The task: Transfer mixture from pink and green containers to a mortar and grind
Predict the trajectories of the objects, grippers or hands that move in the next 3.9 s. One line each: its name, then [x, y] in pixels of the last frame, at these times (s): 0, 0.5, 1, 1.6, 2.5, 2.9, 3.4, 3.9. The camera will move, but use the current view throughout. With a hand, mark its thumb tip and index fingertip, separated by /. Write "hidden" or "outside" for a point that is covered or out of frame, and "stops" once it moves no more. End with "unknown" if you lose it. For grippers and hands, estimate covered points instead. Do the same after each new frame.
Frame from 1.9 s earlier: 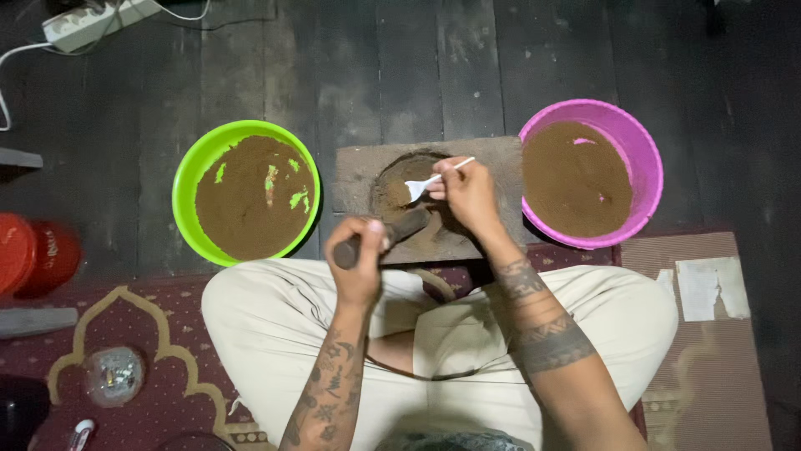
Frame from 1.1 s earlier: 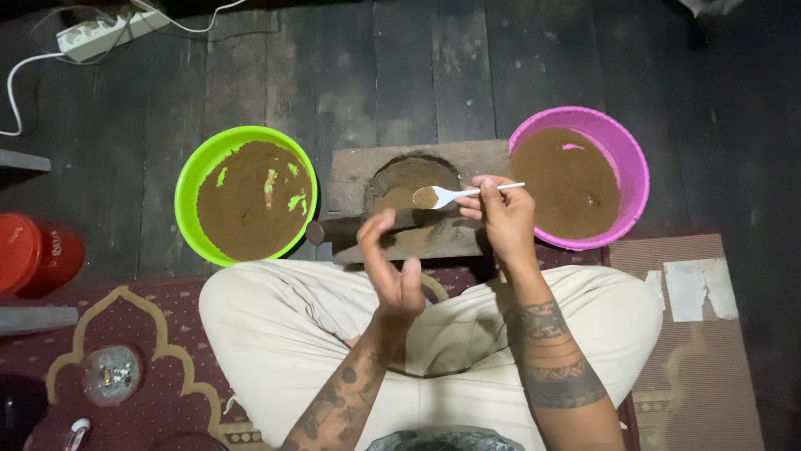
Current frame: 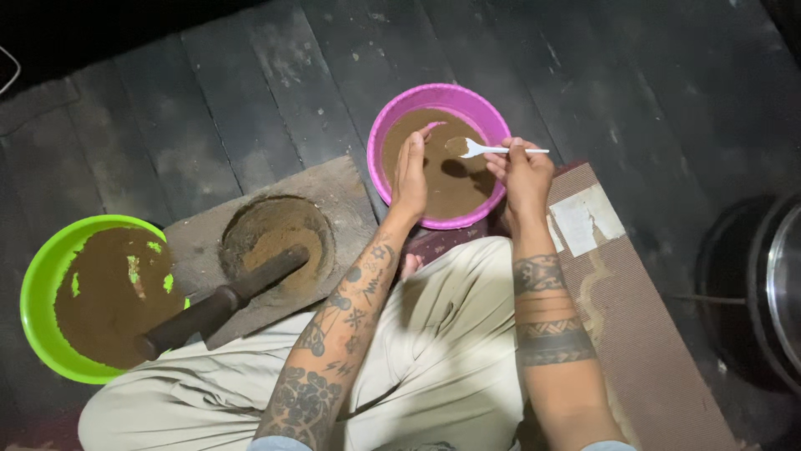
white plastic spoon: [493, 149] [485, 156] [486, 159] [501, 160] [312, 227] [285, 231] [282, 234] [311, 225]
left hand: [416, 134]/[432, 124] [416, 138]/[423, 135] [410, 135]/[423, 134] [410, 186]/[430, 159] [187, 300]/[210, 240] [185, 304]/[210, 241] [182, 302]/[207, 240] [180, 298]/[191, 236]
right hand: [520, 141]/[506, 140] [491, 152]/[486, 144] [503, 151]/[491, 151] [522, 153]/[513, 151] [310, 225]/[306, 222] [284, 219]/[282, 219] [286, 223]/[281, 224] [320, 214]/[316, 211]

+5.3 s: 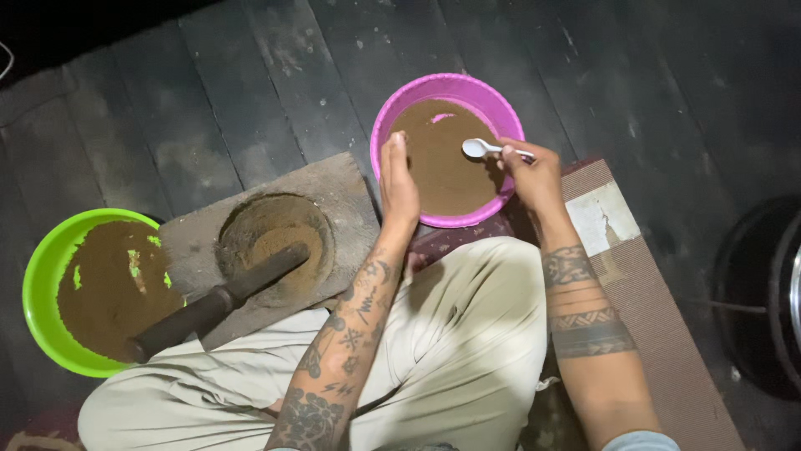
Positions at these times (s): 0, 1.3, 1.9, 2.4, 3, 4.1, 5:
white plastic spoon: [496, 149] [364, 208] [305, 283] [270, 274] [294, 234] [315, 257] [434, 178]
dark wooden pestle: [223, 298] [223, 298] [233, 296] [192, 300] [209, 276] stops
left hand: [395, 138]/[402, 130] [261, 264]/[248, 248] [181, 287]/[202, 320] [158, 291]/[176, 322] [161, 263]/[175, 292] [170, 301]/[103, 325] [306, 188]/[334, 133]
right hand: [508, 150]/[503, 137] [378, 194]/[371, 198] [311, 280]/[301, 279] [275, 287]/[275, 295] [303, 239]/[300, 237] [326, 237]/[319, 238] [455, 168]/[446, 164]

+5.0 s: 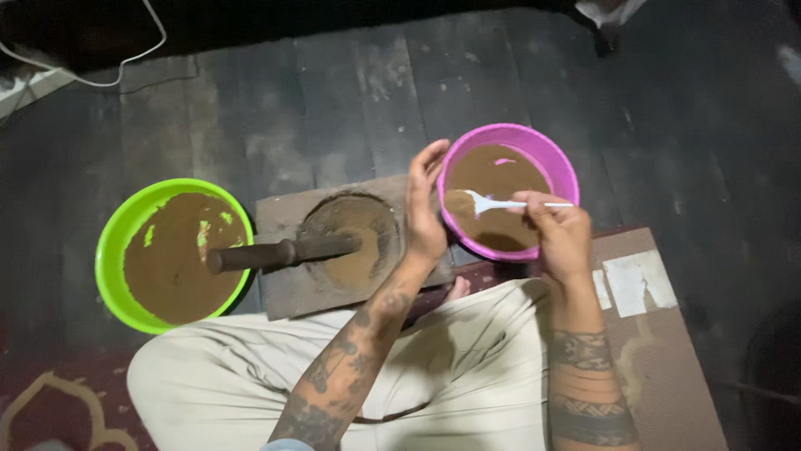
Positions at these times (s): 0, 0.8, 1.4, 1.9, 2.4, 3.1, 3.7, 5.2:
white plastic spoon: [506, 204] [558, 189] [544, 171] [535, 186] [514, 205] [551, 195] [541, 202] [358, 269]
left hand: [418, 183]/[442, 144] [481, 150]/[497, 147] [469, 144]/[485, 149] [467, 148]/[485, 153] [468, 148]/[484, 152] [478, 151]/[497, 156] [375, 226]/[387, 199] [265, 269]/[315, 231]
right hand: [528, 199]/[520, 194] [580, 188]/[570, 186] [556, 176]/[553, 167] [547, 186]/[541, 184] [532, 201]/[524, 200] [560, 198]/[556, 192] [575, 195]/[555, 201] [369, 259]/[363, 259]

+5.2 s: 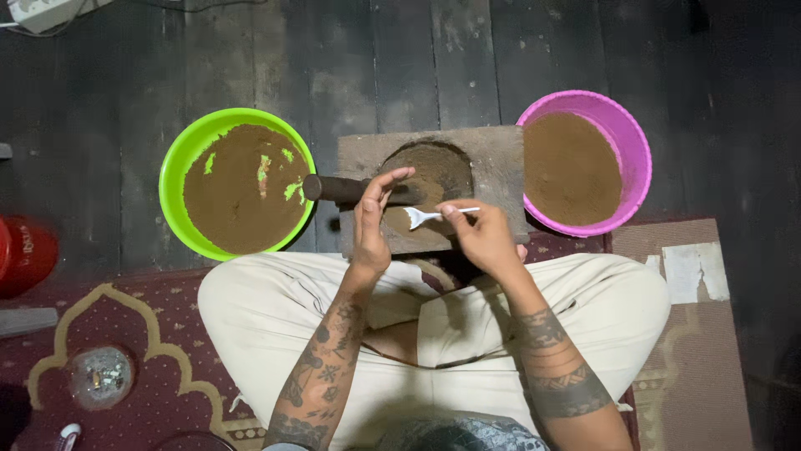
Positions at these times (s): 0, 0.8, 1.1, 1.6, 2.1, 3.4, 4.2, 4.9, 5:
white plastic spoon: [434, 215] [579, 173] [662, 168] [650, 173] [642, 173] [443, 206] [424, 206] [449, 165] [437, 166]
dark wooden pestle: [363, 192] [363, 192] [363, 192] [363, 192] [363, 192] [363, 192] [363, 192] [367, 216] [365, 214]
left hand: [363, 198]/[406, 170] [506, 131]/[539, 113] [587, 117]/[601, 114] [584, 125]/[586, 128] [582, 124]/[582, 129] [374, 193]/[409, 163] [358, 191]/[306, 201] [366, 211]/[360, 234] [366, 218]/[358, 244]
right hand: [447, 207]/[440, 206] [606, 170]/[592, 163] [691, 171]/[675, 164] [669, 175]/[657, 169] [653, 183]/[652, 168] [449, 205]/[442, 200] [428, 216]/[424, 219] [454, 163]/[446, 162] [436, 167]/[429, 170]

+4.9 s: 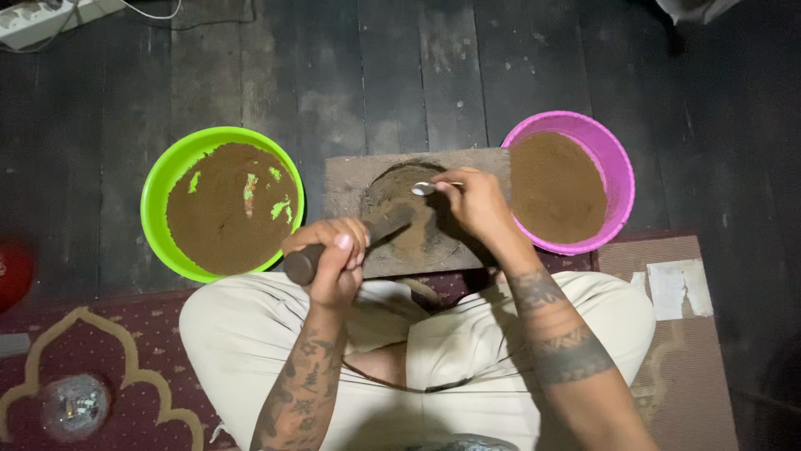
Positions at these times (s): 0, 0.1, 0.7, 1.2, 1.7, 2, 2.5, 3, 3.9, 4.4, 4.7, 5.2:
white plastic spoon: [436, 187] [423, 187] [430, 224] [450, 215] [468, 209] [472, 205] [496, 200] [618, 193] [619, 190] [605, 183] [567, 197] [602, 180]
dark wooden pestle: [352, 242] [349, 242] [351, 225] [354, 208] [361, 223] stops
left hand: [349, 240]/[344, 263] [349, 250]/[341, 275] [345, 213]/[339, 242] [318, 180]/[321, 189] [317, 208]/[274, 216] [404, 254]/[388, 216] [432, 200]/[443, 159] [560, 152]/[574, 132] [573, 149]/[567, 149] [560, 147]/[556, 150] [558, 143]/[554, 151] [556, 141]/[553, 151]
right hand: [441, 184]/[433, 183] [423, 188]/[416, 191] [434, 215]/[426, 220] [466, 202]/[455, 206] [488, 198]/[473, 201] [494, 194]/[479, 197] [520, 191]/[503, 191] [648, 193]/[630, 187] [649, 189]/[627, 185] [626, 186]/[616, 175] [582, 195]/[578, 188] [616, 185]/[610, 180]

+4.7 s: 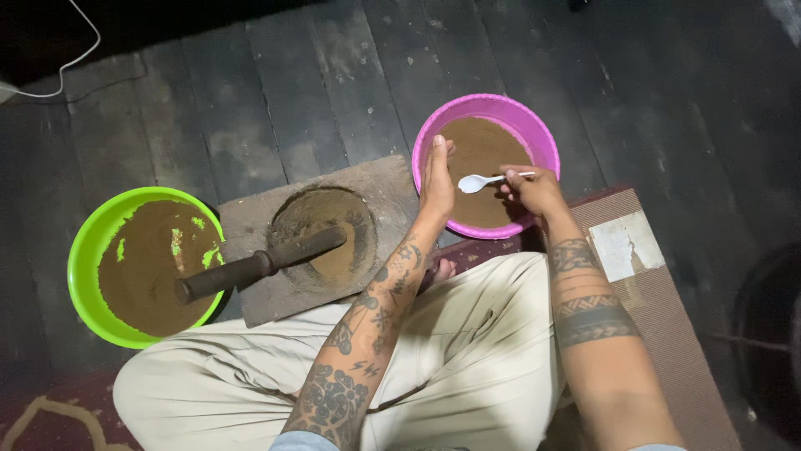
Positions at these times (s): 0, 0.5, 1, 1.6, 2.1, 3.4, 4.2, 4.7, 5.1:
white plastic spoon: [494, 179] [523, 155] [490, 160] [526, 175] [494, 187] [381, 214] [363, 222] [346, 226] [342, 252]
dark wooden pestle: [263, 263] [263, 263] [263, 263] [263, 263] [263, 263] [263, 263] [274, 286] [230, 320] [228, 312]
left hand: [439, 138]/[452, 142] [437, 137]/[453, 142] [435, 138]/[455, 143] [433, 139]/[456, 144] [434, 137]/[457, 143] [214, 255]/[127, 275] [252, 280]/[257, 312] [214, 335]/[227, 357] [209, 327]/[222, 349]
right hand: [507, 174]/[503, 168] [536, 157]/[532, 153] [510, 162]/[508, 165] [534, 185]/[536, 187] [507, 185]/[512, 196] [391, 225]/[390, 217] [376, 231]/[381, 227] [365, 227]/[368, 235] [349, 252]/[367, 249]

